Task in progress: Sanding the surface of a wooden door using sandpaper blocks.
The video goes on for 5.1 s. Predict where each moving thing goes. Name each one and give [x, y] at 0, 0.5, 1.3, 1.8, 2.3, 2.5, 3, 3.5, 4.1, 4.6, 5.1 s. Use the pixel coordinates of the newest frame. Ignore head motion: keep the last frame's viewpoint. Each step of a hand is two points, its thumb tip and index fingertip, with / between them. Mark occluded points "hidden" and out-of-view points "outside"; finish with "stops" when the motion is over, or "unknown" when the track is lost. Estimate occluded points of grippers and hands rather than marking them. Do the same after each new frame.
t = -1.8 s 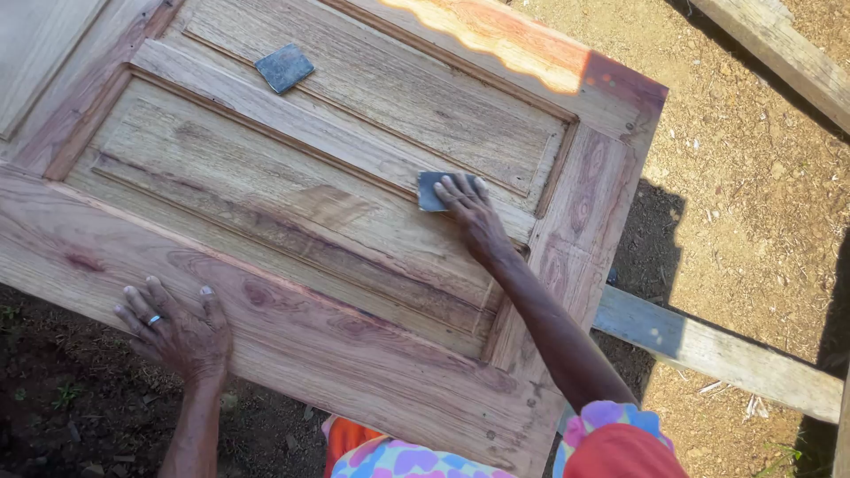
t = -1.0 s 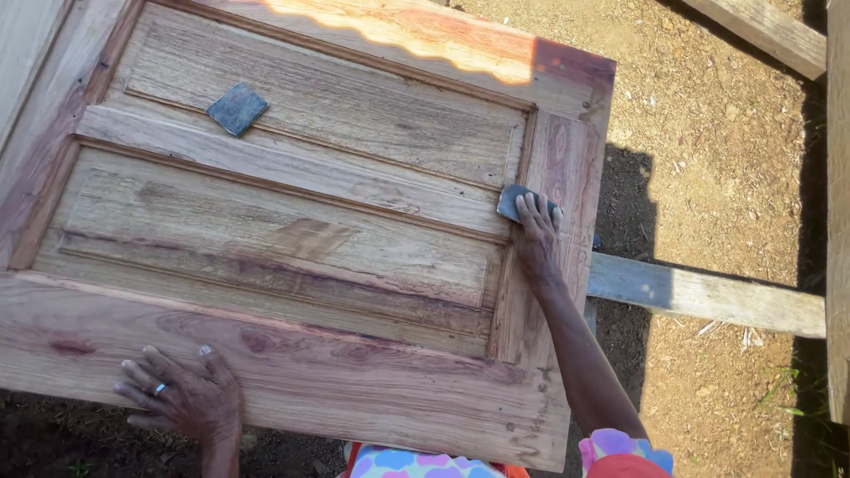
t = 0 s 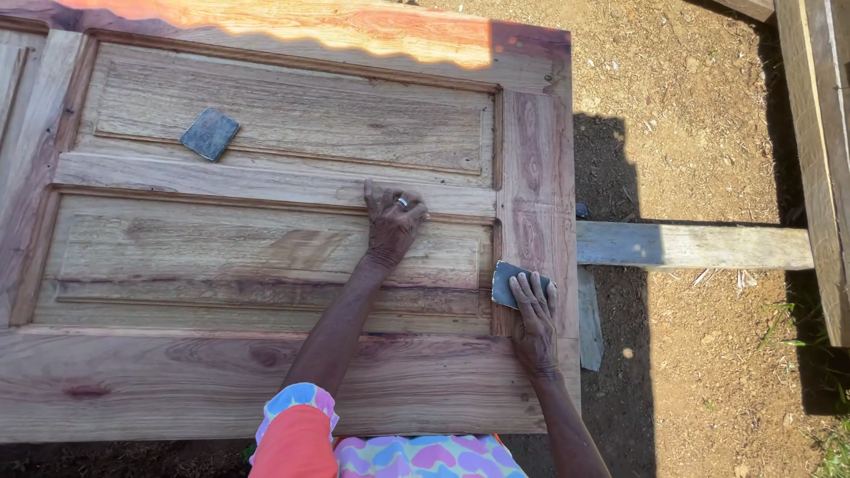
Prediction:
dark gray sandpaper block: [521, 288] [516, 245] [512, 259] [507, 238] [510, 216] [509, 202] [528, 188] [509, 225] [510, 229] [509, 218] [516, 201]
left hand: [428, 218]/[425, 208] [372, 211]/[362, 213] [337, 210]/[331, 163] [220, 332]/[206, 324] [223, 329]/[210, 322] [220, 325]/[207, 316] [216, 321]/[203, 311] stops
right hand: [517, 304]/[516, 279] [517, 261]/[511, 235] [520, 276]/[506, 249] [501, 247]/[499, 230] [520, 222]/[528, 219] [511, 216]/[519, 219] [537, 198]/[538, 196] [519, 212]/[522, 213] [530, 254]/[520, 222] [493, 237]/[496, 204] [509, 217]/[508, 188]

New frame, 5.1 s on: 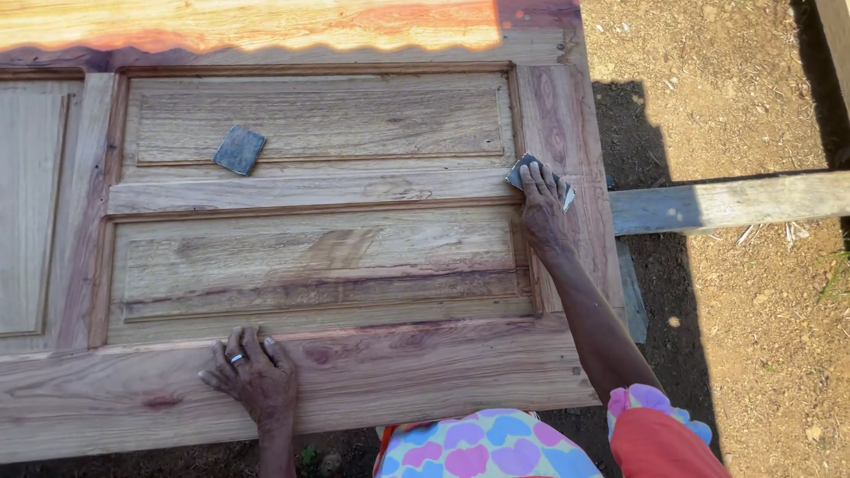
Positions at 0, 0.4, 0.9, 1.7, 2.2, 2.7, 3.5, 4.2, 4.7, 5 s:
dark gray sandpaper block: [538, 181] [539, 180] [544, 202] [546, 193] [540, 190] [541, 199] [542, 194] [539, 199] [542, 190] [561, 269]
right hand: [534, 198]/[528, 169] [520, 207]/[526, 169] [532, 212]/[528, 184] [528, 207]/[530, 178] [534, 205]/[528, 176] [530, 213]/[526, 185] [529, 209]/[529, 180] [526, 212]/[527, 180] [527, 204]/[529, 172] [545, 281]/[546, 253]

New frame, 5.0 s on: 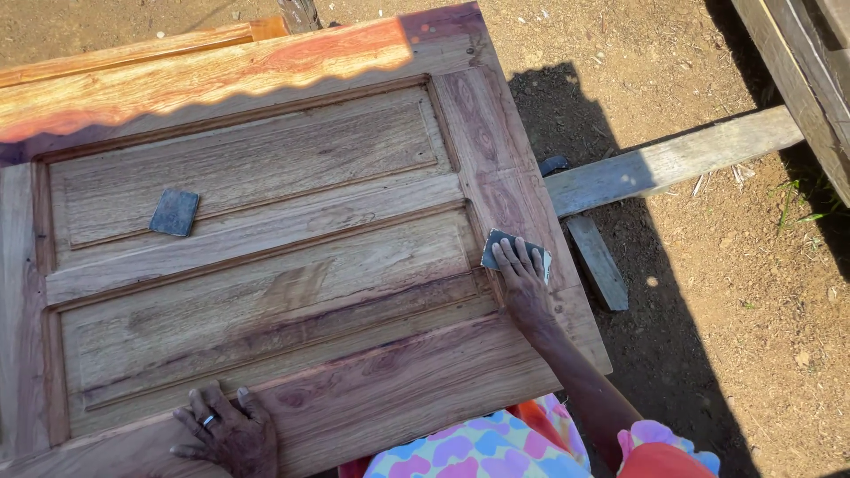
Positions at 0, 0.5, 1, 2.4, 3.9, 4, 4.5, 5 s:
dark gray sandpaper block: [515, 256] [496, 177] [511, 214] [536, 231] [551, 280] [560, 299] [550, 275] [532, 239]
left hand: [244, 391]/[216, 382] [251, 386]/[207, 388] [311, 383]/[263, 379] outside [325, 399]/[281, 403] [326, 398]/[281, 402] stops
right hand: [504, 271]/[498, 244] [479, 189]/[480, 166] [512, 232]/[493, 205] [533, 246]/[518, 226] [553, 303]/[531, 275] [559, 317]/[539, 289] [549, 292]/[530, 268] [538, 267]/[517, 239]

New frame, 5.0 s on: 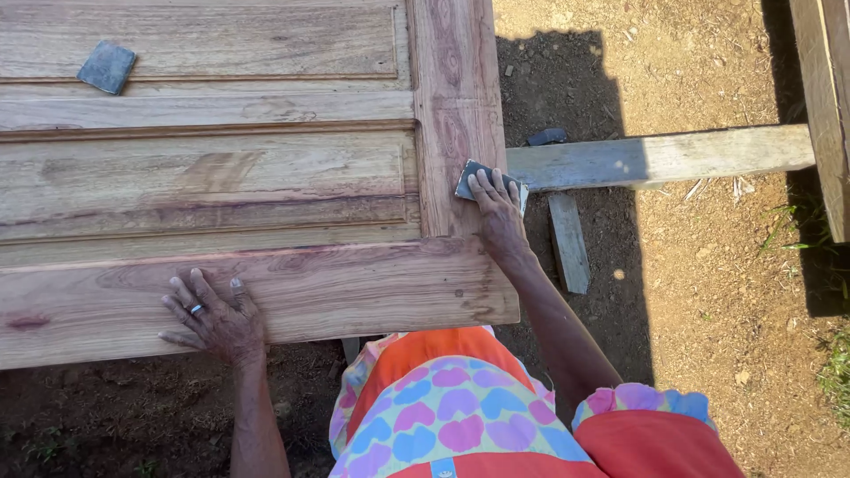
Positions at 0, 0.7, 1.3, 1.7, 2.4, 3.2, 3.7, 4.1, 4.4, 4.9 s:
dark gray sandpaper block: [490, 187] [505, 234] [513, 231] [509, 195] [512, 268] [507, 264] [508, 249] [503, 229] [509, 256] [511, 257]
right hand: [489, 218]/[475, 184] [499, 253]/[488, 221] [503, 249]/[498, 216] [500, 215]/[501, 179] [507, 288]/[504, 256] [500, 285]/[499, 251] [499, 274]/[503, 242] [494, 256]/[503, 225] [495, 282]/[504, 254] [507, 265]/[510, 248]

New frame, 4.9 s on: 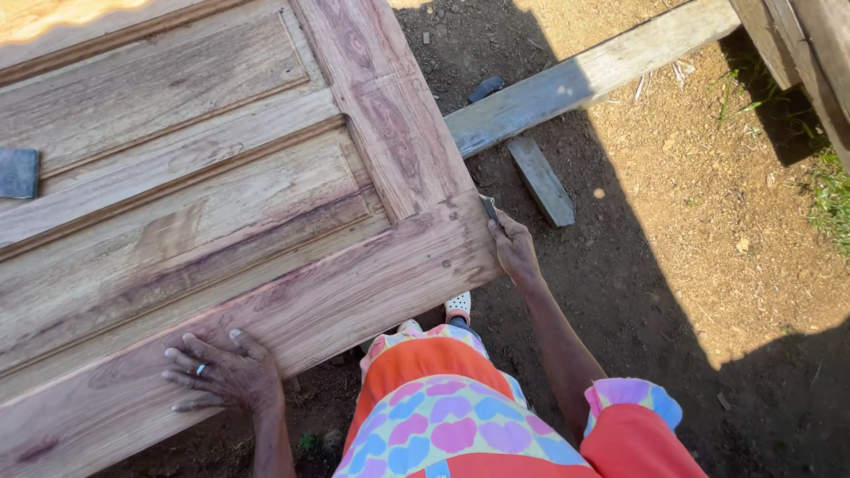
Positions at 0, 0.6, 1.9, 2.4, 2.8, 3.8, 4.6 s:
dark gray sandpaper block: [490, 212] [491, 220] [479, 220] [484, 205] [462, 224] [474, 207] [488, 235]
left hand: [233, 330]/[184, 338] [230, 329]/[178, 336] [244, 336]/[194, 336] [244, 335]/[194, 335] [243, 340]/[191, 339] [396, 324]/[369, 283] [437, 277]/[410, 229]
right hand: [489, 221]/[485, 204] [488, 226]/[485, 211] [468, 240]/[463, 209] [477, 217]/[475, 190] [458, 244]/[448, 211] [468, 223]/[460, 194] [480, 259]/[474, 224]

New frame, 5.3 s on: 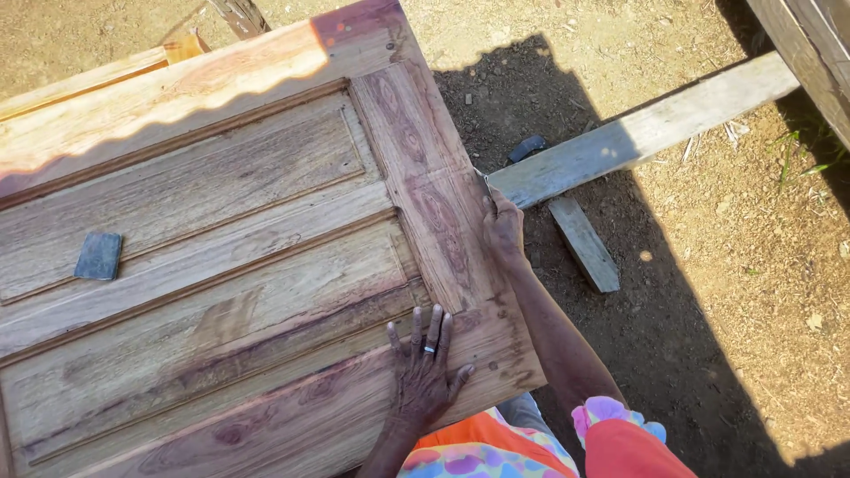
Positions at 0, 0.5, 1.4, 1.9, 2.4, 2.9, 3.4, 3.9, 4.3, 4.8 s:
dark gray sandpaper block: [487, 194] [498, 248] [472, 189] [457, 162] [465, 147] [466, 186] [444, 107] [496, 240] [463, 166] [463, 170]
left hand: [473, 366]/[445, 314] [476, 348]/[435, 304] [481, 353]/[440, 309] [482, 348]/[441, 304] [486, 352]/[444, 306] [484, 349]/[442, 304] [486, 349]/[445, 302] [481, 350]/[441, 304] [484, 348]/[443, 302] [475, 339]/[438, 296]
right hand: [488, 199]/[487, 180] [495, 266]/[488, 236] [480, 208]/[476, 180] [465, 231]/[451, 201] [485, 247]/[467, 216] [479, 225]/[458, 195] [464, 213]/[447, 182] [504, 256]/[486, 226] [462, 176]/[452, 152] [472, 189]/[469, 165]

